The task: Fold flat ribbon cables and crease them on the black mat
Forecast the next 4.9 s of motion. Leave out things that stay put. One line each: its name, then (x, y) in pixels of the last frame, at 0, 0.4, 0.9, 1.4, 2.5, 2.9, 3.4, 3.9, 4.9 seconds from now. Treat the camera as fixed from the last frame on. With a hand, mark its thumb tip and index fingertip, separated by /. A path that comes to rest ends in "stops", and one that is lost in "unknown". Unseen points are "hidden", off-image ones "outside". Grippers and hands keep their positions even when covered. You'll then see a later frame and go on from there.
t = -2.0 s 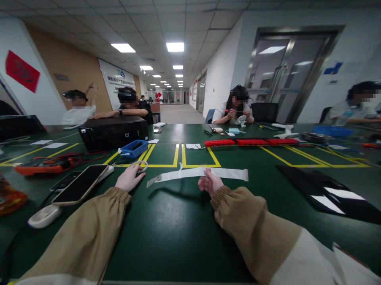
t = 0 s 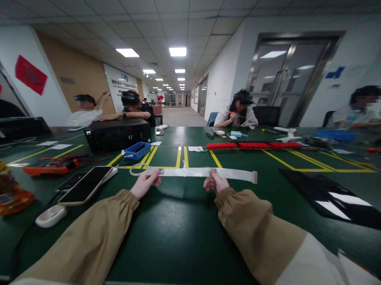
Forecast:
white flat ribbon cable: (199, 172) (199, 172) (199, 171) (201, 172) (193, 173) (197, 179) (200, 177) (201, 178) (208, 196)
left hand: (161, 172)/(162, 180) (161, 170)/(160, 178) (157, 167)/(158, 170) (154, 164)/(162, 173) (158, 168)/(158, 173) (166, 174)/(166, 179) (181, 175)/(182, 177) (181, 176)/(180, 178) (187, 189)/(188, 173)
right hand: (208, 167)/(207, 179) (207, 168)/(207, 178) (207, 167)/(206, 177) (208, 168)/(208, 176) (205, 175)/(198, 172) (199, 180)/(200, 182) (205, 177)/(214, 186) (235, 166)/(237, 169) unknown

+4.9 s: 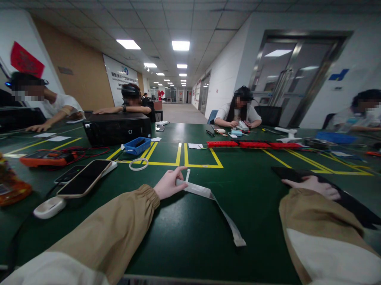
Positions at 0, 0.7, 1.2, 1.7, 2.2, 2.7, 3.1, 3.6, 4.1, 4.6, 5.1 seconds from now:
white flat ribbon cable: (207, 193) (208, 194) (209, 195) (218, 198) (219, 200) (217, 197) (215, 196) stops
glossy black mat: hidden (234, 161) (206, 180) stops
left hand: (187, 185)/(188, 169) (187, 187)/(194, 172) (186, 183)/(192, 171) (195, 186)/(201, 175) (197, 186)/(201, 173) (196, 186)/(197, 167) (195, 189)/(198, 186) stops

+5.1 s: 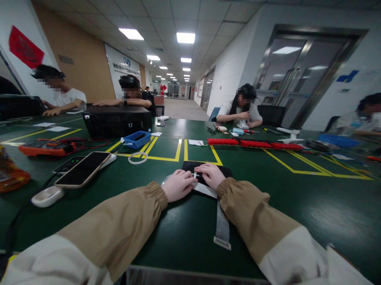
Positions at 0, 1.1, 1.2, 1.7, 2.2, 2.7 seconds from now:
left hand: (193, 185)/(198, 182) (193, 185)/(198, 183) (193, 185)/(198, 183) (192, 185)/(197, 184) (200, 182)/(201, 174) (200, 181)/(200, 172)
right hand: (203, 173)/(194, 172) (204, 172)/(195, 170) (205, 172)/(196, 170) (211, 169)/(209, 166) (207, 169)/(208, 166) (207, 168)/(208, 167)

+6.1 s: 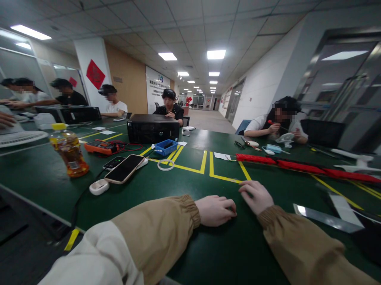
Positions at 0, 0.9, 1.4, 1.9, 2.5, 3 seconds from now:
left hand: (231, 219)/(236, 216) (231, 220)/(237, 216) (230, 220)/(236, 215) (231, 220)/(236, 216) (230, 220)/(236, 216) (230, 220)/(227, 216)
right hand: (236, 191)/(235, 184) (232, 198)/(232, 201) (233, 198)/(231, 202) (232, 198)/(230, 202) (234, 198)/(231, 202) (228, 207)/(222, 211)

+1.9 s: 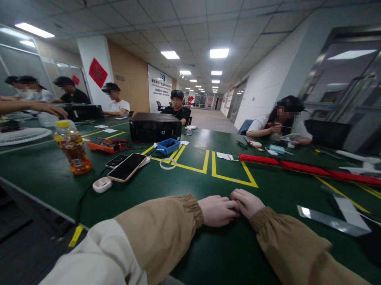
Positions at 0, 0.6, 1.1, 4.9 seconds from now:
left hand: (233, 221)/(239, 217) (233, 221)/(238, 217) (233, 220)/(230, 217) (233, 220)/(240, 218)
right hand: (235, 199)/(233, 203) (236, 198)/(234, 202) (231, 208)/(225, 212) unknown

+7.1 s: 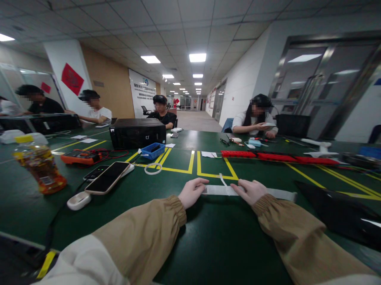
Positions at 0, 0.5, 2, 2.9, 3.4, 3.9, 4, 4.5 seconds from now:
white flat ribbon cable: (232, 191) (232, 191) (224, 177) (215, 176) (217, 185) (222, 180) (222, 180) (220, 182)
left hand: (205, 187)/(209, 183) (201, 172)/(210, 183) (199, 172)/(198, 175) (184, 164)/(187, 169) (186, 167)/(189, 170) (189, 169)/(187, 177) (189, 170)/(187, 177) (189, 172)/(190, 175)
right hand: (232, 185)/(240, 191) (233, 185)/(242, 193) (233, 176)/(233, 177) (228, 185)/(222, 177) (223, 185)/(220, 183) (228, 181)/(228, 183) (228, 181)/(228, 183) (226, 184)/(225, 185)

